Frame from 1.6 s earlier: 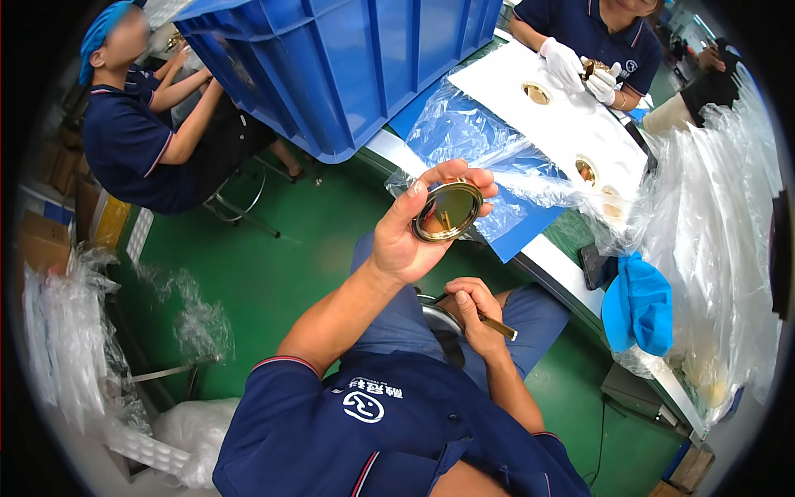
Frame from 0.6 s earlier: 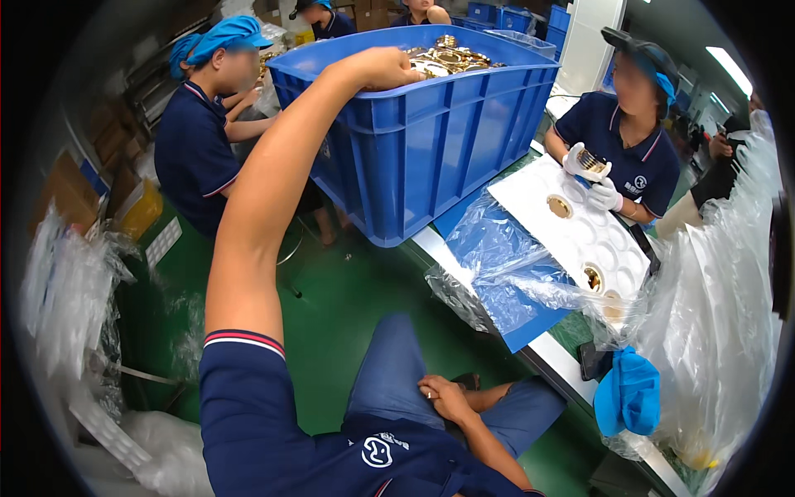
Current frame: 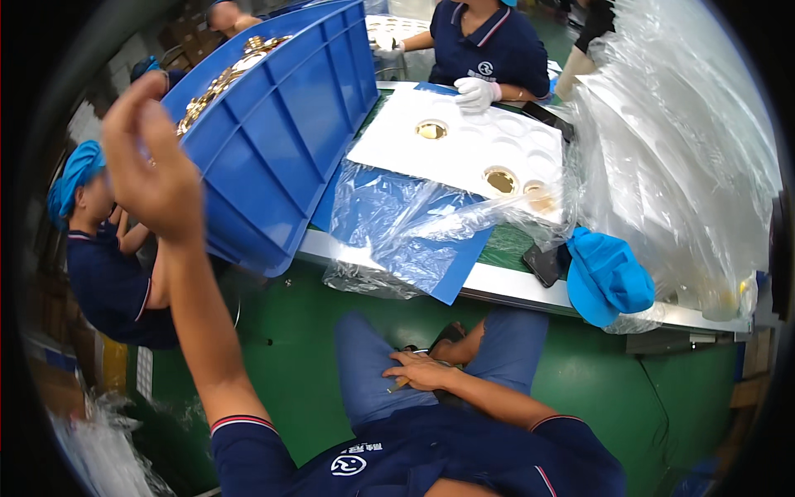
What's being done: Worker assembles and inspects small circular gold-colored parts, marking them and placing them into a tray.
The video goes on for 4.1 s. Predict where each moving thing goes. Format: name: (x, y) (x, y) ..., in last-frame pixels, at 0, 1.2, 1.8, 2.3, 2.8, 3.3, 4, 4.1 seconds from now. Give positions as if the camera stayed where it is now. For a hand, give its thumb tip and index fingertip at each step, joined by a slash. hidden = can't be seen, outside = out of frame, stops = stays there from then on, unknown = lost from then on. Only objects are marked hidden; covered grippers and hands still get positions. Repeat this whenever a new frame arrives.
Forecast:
gold utility knife: (400, 386) (404, 367) (413, 360) hidden hidden hidden (419, 359) (418, 358)
left hand: (179, 93)/(175, 70) (486, 231)/(491, 203) (504, 192)/(506, 185) (501, 202)/(502, 187) (498, 203)/(502, 191) (508, 200)/(510, 179) (500, 185)/(498, 170) (502, 181)/(498, 166)
right hand: (405, 381)/(386, 374) (406, 360)/(397, 347) (410, 351)/(403, 339) (414, 352)/(407, 341) stops

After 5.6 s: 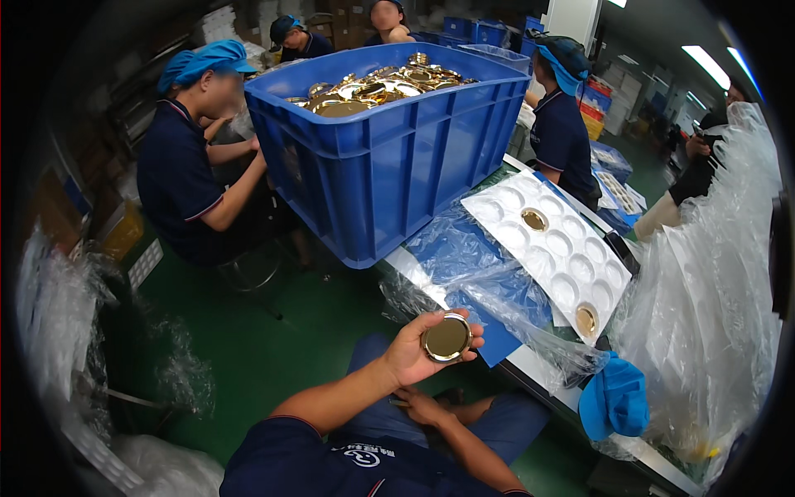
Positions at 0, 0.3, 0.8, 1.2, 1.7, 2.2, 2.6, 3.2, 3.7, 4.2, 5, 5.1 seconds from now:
round gold lid: (446, 338) (447, 341) (449, 344) (449, 347) (439, 344) (424, 330) (412, 324) (397, 335) (427, 337) (438, 362) (448, 365) (446, 362)
gold utility knife: (401, 403) (400, 404) (405, 406) (408, 406) (411, 402) (415, 400) (431, 398) (442, 409) (491, 423) (511, 418) (525, 385) (525, 383)
left hand: (439, 313)/(466, 314) (441, 314)/(470, 319) (452, 321)/(480, 326) (449, 318)/(484, 327) (432, 315)/(472, 324) (406, 300)/(449, 295) (398, 290)/(435, 298) (384, 301)/(420, 316) (410, 305)/(456, 311) (423, 325)/(464, 336) (433, 326)/(471, 337) (423, 320)/(465, 331)
right hand: (397, 404)/(388, 389) (401, 405)/(390, 387) (409, 401)/(396, 389) (410, 401)/(397, 389) (412, 399)/(403, 384) (410, 391)/(407, 381) (413, 391)/(413, 380) (423, 398)/(422, 385) (464, 396)/(462, 382) (494, 390)/(495, 379) (495, 368)/(512, 366) (497, 367)/(513, 366)

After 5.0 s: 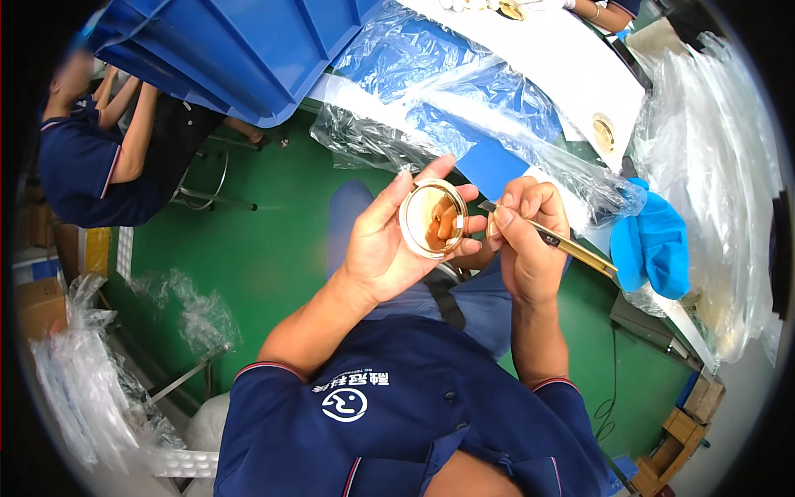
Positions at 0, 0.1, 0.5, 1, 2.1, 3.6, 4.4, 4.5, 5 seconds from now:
round gold lid: (434, 219) (429, 214) (429, 214) (422, 214) (421, 241) (413, 253) (418, 252) stops
gold utility knife: (551, 239) (552, 236) (538, 236) (524, 241) (517, 280) (500, 299) stops
left hand: (395, 167)/(458, 169) (378, 161)/(446, 161) (401, 174)/(453, 169) (398, 176)/(449, 170) (399, 199)/(457, 217) (393, 208)/(449, 234) (396, 208)/(454, 228) stops
right hand: (503, 214)/(528, 210) (506, 213)/(530, 210) (494, 213)/(516, 210) (478, 220)/(496, 217) (484, 247)/(482, 246) (471, 273)/(452, 265) stops

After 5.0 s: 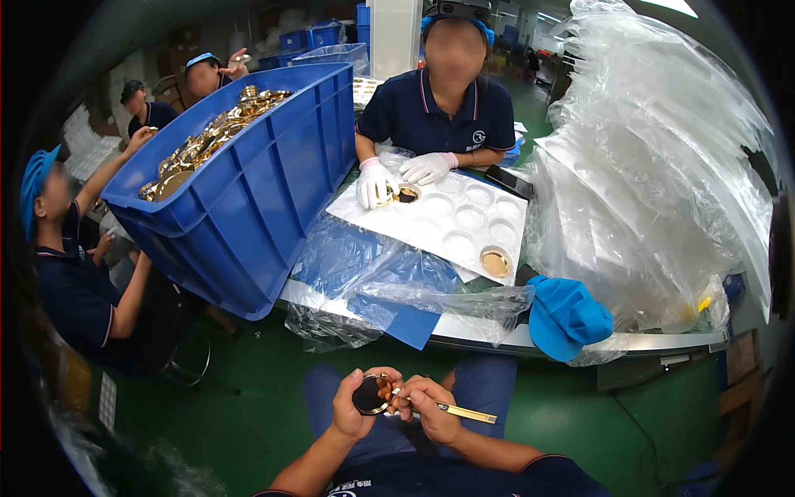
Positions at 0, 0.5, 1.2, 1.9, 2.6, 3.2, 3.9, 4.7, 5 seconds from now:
round gold lid: (373, 395) (378, 396) (375, 398) (386, 391) (365, 373) (349, 362) (359, 370) (323, 384) (320, 390)
gold utility knife: (443, 408) (449, 411) (448, 410) (461, 397) (447, 385) (424, 376) (438, 383) (398, 383) (400, 400)
left hand: (348, 368)/(394, 372) (361, 371)/(399, 372) (354, 371)/(393, 376) (368, 371)/(405, 358) (342, 356)/(382, 346) (329, 346)/(365, 346) (342, 348)/(378, 350) (301, 363)/(331, 359) (296, 370)/(327, 365)
right hand: (415, 393)/(400, 395) (419, 395)/(404, 397) (424, 392)/(410, 395) (432, 381)/(423, 381) (418, 374)/(407, 371) (397, 362)/(383, 370) (412, 364)/(400, 370) (369, 366)/(359, 375) (364, 375)/(357, 383)

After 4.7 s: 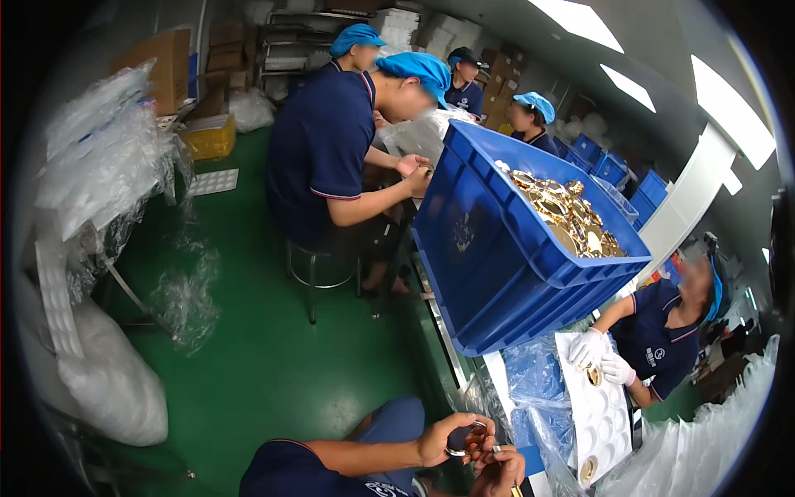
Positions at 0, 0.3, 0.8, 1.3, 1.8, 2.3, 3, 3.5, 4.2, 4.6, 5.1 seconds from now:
round gold lid: (466, 439) (463, 441) (461, 456) (469, 461) (477, 459) (490, 454) (494, 445) (489, 444) (496, 441) (492, 447) (498, 456)
gold utility knife: (513, 486) outside outside outside outside outside outside outside outside outside outside
left hand: (473, 414)/(491, 432) (468, 415)/(488, 434) (468, 431)/(488, 451) (475, 432)/(496, 452) (480, 442)/(502, 447) (493, 428)/(514, 445) (498, 417)/(517, 439) (492, 414)/(507, 440) (501, 412)/(520, 431) (500, 422)/(517, 434) (510, 437)/(522, 441)
right hand: (511, 461)/(495, 458) (513, 465)/(494, 463) (509, 484)/(491, 479) (513, 490)/(494, 482) (508, 493)/(490, 487) (529, 488)/(512, 481) (527, 480)/(511, 475) (525, 481)/(506, 476) (522, 478)/(533, 471) (506, 474)/(517, 475) (494, 476)/(506, 485)

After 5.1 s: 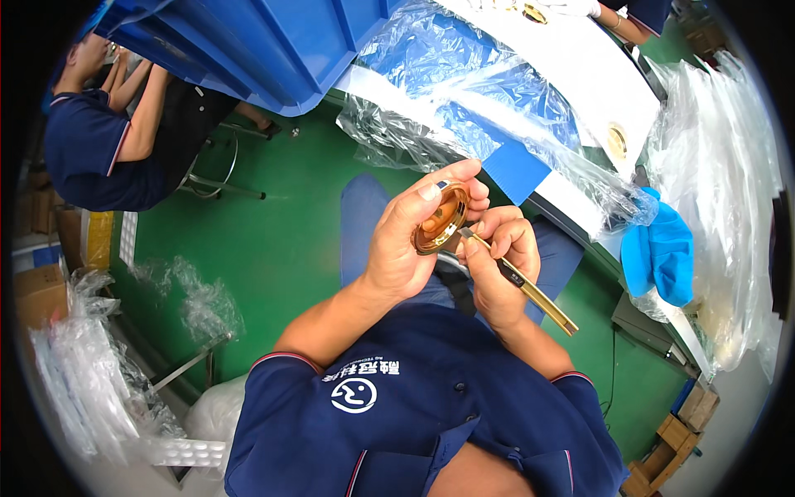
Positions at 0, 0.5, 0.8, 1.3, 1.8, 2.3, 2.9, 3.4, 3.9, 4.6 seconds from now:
round gold lid: (442, 219) (450, 225) (452, 225) (457, 223) (461, 224) (459, 223) (459, 225) (450, 231) (453, 228) (457, 228)
gold utility knife: (517, 278) (507, 288) (503, 288) (501, 286) (498, 293) (505, 282) (506, 282) (506, 282) (513, 284) (503, 284)
left hand: (428, 185)/(472, 166) (429, 206)/(481, 178) (431, 215)/(481, 181) (439, 229)/(483, 192) (440, 234)/(488, 203) (437, 228)/(483, 200) (438, 228)/(484, 200) (426, 221)/(478, 192) (435, 204)/(484, 186) (447, 202)/(489, 194)
right hand: (470, 244)/(497, 250) (462, 252)/(489, 261) (455, 253)/(484, 262) (457, 251)/(482, 261) (453, 255)/(480, 267) (463, 249)/(487, 260) unknown

